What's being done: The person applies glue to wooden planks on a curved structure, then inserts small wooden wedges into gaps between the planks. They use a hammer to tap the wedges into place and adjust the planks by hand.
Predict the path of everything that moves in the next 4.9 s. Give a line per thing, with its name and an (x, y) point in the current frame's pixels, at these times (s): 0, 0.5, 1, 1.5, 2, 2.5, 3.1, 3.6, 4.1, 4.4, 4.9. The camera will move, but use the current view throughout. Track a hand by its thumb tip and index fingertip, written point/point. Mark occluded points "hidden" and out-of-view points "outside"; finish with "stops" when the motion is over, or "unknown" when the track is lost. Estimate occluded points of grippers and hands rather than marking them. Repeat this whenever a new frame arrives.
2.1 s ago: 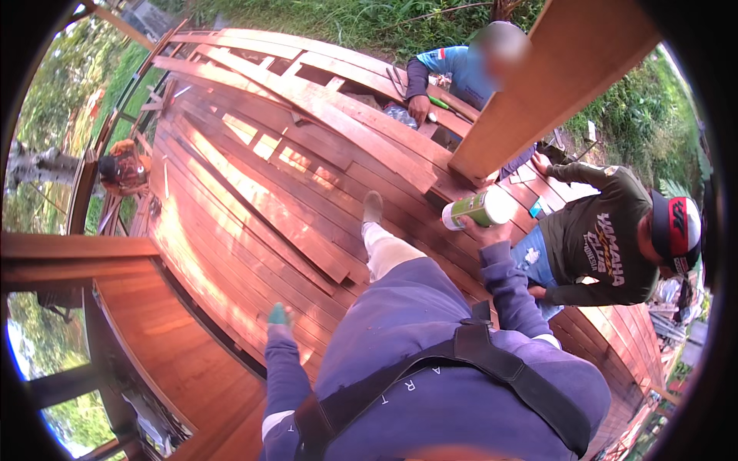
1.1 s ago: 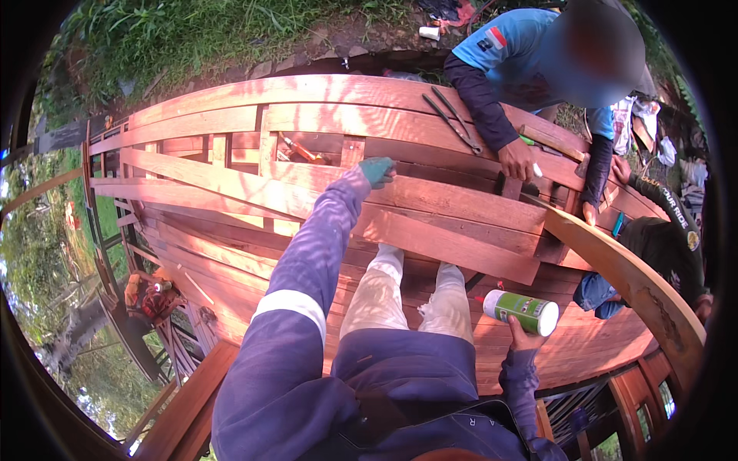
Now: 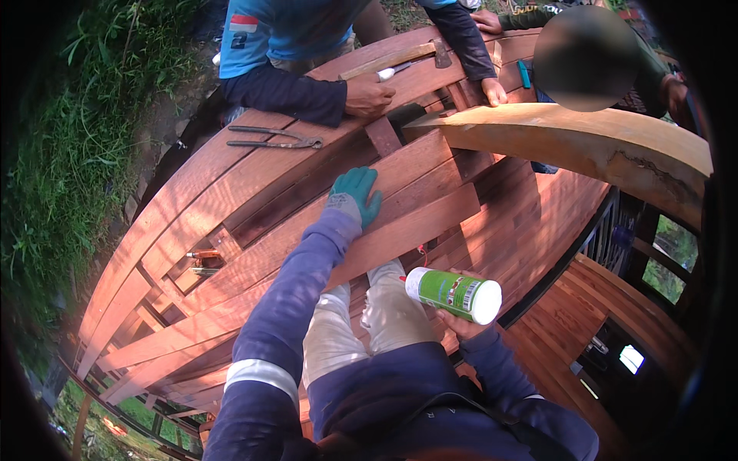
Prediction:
white glue bottle with green label and red nozzle: (452, 294) (480, 234) (432, 112) (434, 99) (429, 98) (432, 97) (433, 101) (434, 102) (435, 103) (434, 103) (428, 95)
left hand: (375, 195)/(371, 173) (329, 193)/(317, 192) (303, 187)/(299, 199) (308, 186)/(303, 201) (308, 188)/(302, 205) unknown
right hand: (437, 315)/(463, 272) (462, 245)/(487, 209) (427, 121)/(439, 98) (430, 105)/(436, 90) (424, 105)/(432, 88) (431, 104)/(435, 89) (429, 108)/(439, 92) (431, 110)/(440, 93) (433, 109)/(440, 93) (432, 111)/(439, 94) (423, 104)/(432, 86)

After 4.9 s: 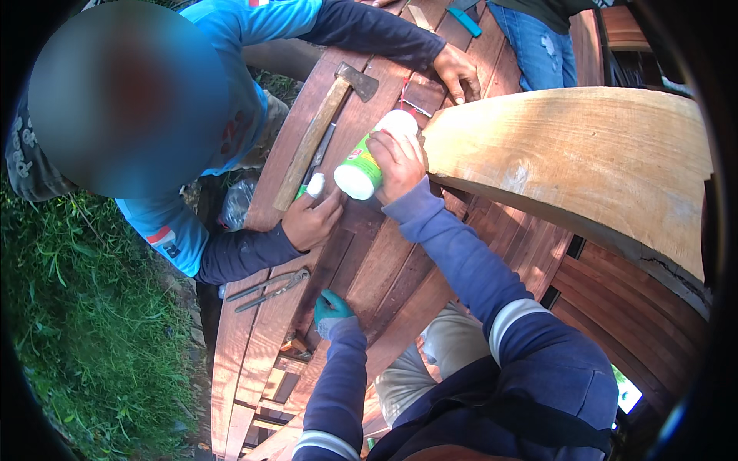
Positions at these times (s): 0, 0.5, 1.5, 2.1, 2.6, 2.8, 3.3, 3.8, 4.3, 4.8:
white glue bottle with green label and red nozzle: (374, 156) (368, 153) (368, 155) (380, 160) (384, 178) (388, 203) (415, 236) (414, 210) (430, 212) (427, 203)
right hand: (376, 167)/(371, 144) (372, 164)/(365, 141) (373, 166)/(367, 143) (385, 171)/(380, 148) (389, 185)/(377, 167) (395, 214)/(383, 200) (402, 255)/(422, 211) (405, 230)/(422, 186) (420, 233)/(434, 194) (421, 221)/(430, 184)

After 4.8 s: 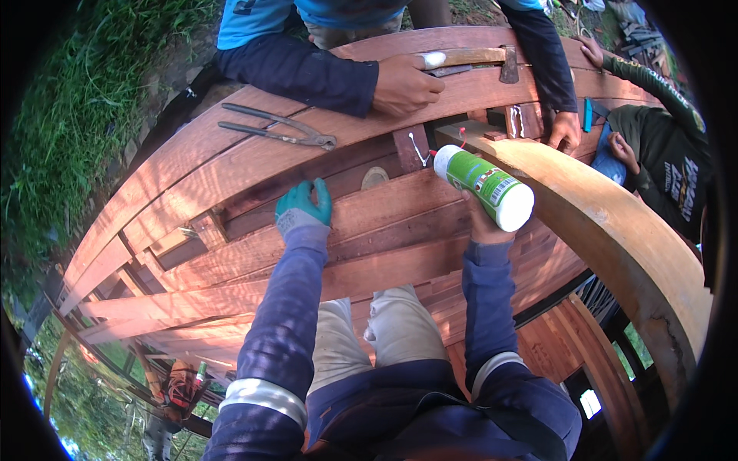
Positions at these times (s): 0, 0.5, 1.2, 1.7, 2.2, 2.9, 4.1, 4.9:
white glue bottle with green label and red nozzle: (482, 186) (478, 166) (478, 184) (364, 218) (236, 227) (216, 246) (224, 219) (206, 243)
left hand: (320, 182)/(312, 188) (320, 184)/(312, 188) (323, 188)/(310, 181) (191, 238)/(185, 237) (180, 277)/(170, 274) stops
right hand: (465, 194)/(496, 175) (462, 174)/(494, 155) (496, 191)/(487, 168) (378, 226)/(371, 196) (232, 244)/(242, 210) (212, 256)/(215, 227) (216, 231)/(230, 197) (200, 251)/(210, 224)

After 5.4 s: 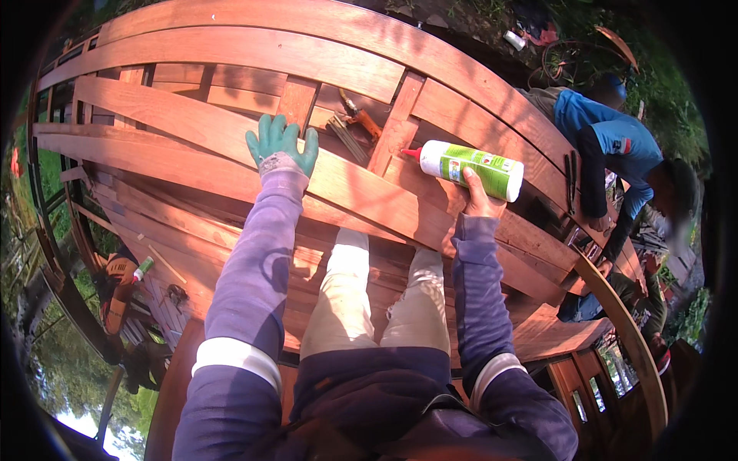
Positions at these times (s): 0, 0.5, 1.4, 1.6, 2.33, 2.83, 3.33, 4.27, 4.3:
white glue bottle with green label and red nozzle: (470, 169) (464, 165) (473, 150) (477, 157) (457, 204) (380, 221) (371, 195) (353, 128) (352, 128)
long reddish wooden plank: (363, 194) (363, 194) (363, 194) (363, 194) (363, 194) (359, 206) (345, 206) (360, 213) (359, 214)
left hand: (311, 134)/(296, 129) (314, 136)/(298, 130) (314, 137)/(299, 131) (315, 137)/(298, 130) (255, 115)/(235, 109) (217, 117)/(197, 132) (212, 134)/(196, 148) (212, 137)/(207, 145) (211, 137)/(206, 145)
right hand: (467, 170)/(485, 157) (454, 165)/(478, 153) (464, 148)/(490, 142) (469, 155)/(492, 151) (473, 213)/(470, 196) (388, 230)/(391, 214) (375, 202)/(384, 186) (344, 128)/(374, 121) (341, 128)/(371, 121)

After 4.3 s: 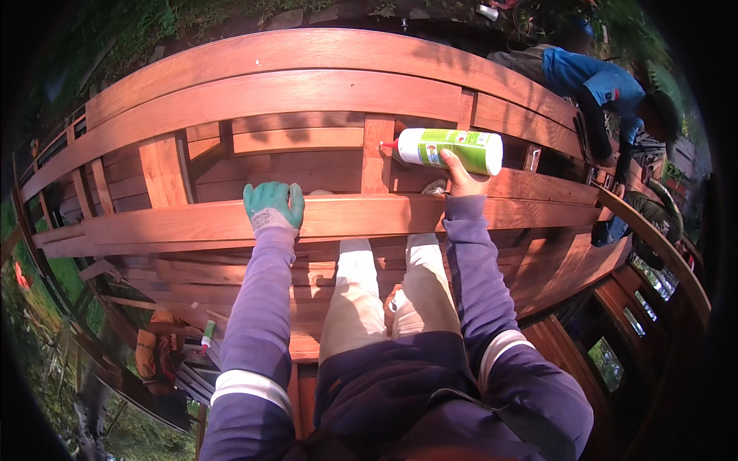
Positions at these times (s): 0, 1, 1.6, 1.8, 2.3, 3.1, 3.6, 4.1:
white glue bottle with green label and red nozzle: (449, 150) (445, 135) (446, 129) (460, 142) (307, 126) (179, 128) (173, 124) (172, 121)
long reddish wooden plank: (452, 213) (449, 210) (448, 209) (449, 203) (439, 196) stops
left hand: (296, 185)/(289, 194) (295, 182)/(288, 192) (297, 182)/(290, 191) (298, 182)/(290, 185) (175, 198)/(157, 217) stops
right hand: (444, 153)/(459, 140) (436, 138)/(456, 125) (435, 132)/(455, 122) (453, 141)/(469, 133) (308, 133)/(319, 107) (174, 142)/(180, 105) (168, 140)/(171, 108) (168, 136)/(170, 105)

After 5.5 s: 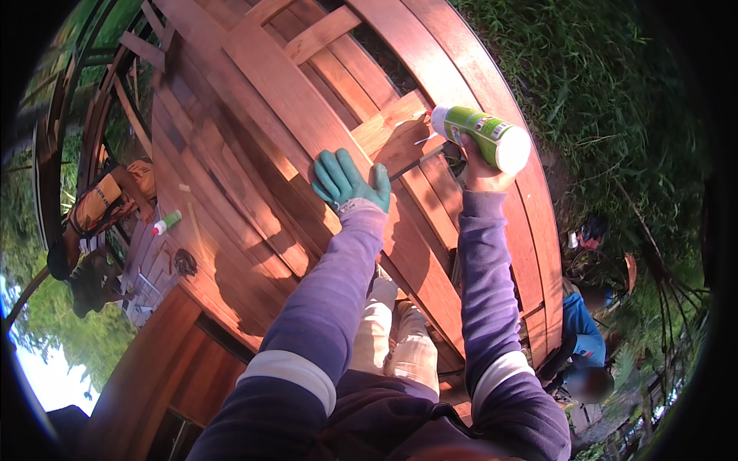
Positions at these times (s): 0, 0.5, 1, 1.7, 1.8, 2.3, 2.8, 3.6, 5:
white glue bottle with green label and red nozzle: (480, 137) (483, 225) (462, 263) (428, 350) (428, 347) (434, 346) (462, 348) (440, 76) (369, 8)
long reddish wooden plank: (459, 328) (459, 328) (459, 328) (466, 341) (463, 338) (474, 345) (481, 342) (428, 281) (428, 281)
left hand: (377, 166)/(343, 152) (362, 161)/(328, 147) (341, 135)/(305, 118) (362, 244)/(406, 209) (359, 239)/(402, 201) (390, 265)/(430, 236) (408, 281)/(441, 252) (371, 170)/(375, 139) (382, 179)/(386, 147)
right hand: (462, 137)/(488, 123) (491, 232)/(485, 217) (475, 274)/(465, 250) (442, 357)/(437, 341) (440, 354)/(437, 340) (445, 355)/(443, 341) (475, 356)/(470, 341) (434, 82)/(460, 71) (354, 13)/outside

